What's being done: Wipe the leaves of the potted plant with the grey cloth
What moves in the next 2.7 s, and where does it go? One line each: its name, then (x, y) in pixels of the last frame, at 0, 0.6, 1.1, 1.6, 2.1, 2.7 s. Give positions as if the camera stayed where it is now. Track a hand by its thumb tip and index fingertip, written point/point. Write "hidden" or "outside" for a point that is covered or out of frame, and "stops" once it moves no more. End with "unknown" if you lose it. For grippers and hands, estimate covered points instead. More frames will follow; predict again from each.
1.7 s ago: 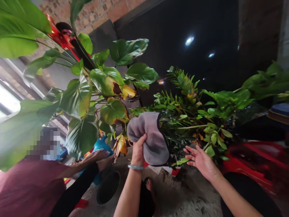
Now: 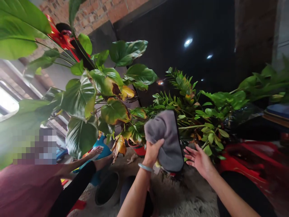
grey cloth: (165, 140) (166, 159) (149, 146) (141, 142) (138, 146) (144, 142)
left hand: (167, 141)/(160, 133) (170, 158)/(164, 145) (148, 144)/(142, 139) (139, 140)/(134, 136) (136, 140)/(131, 136) (143, 137)/(138, 133)

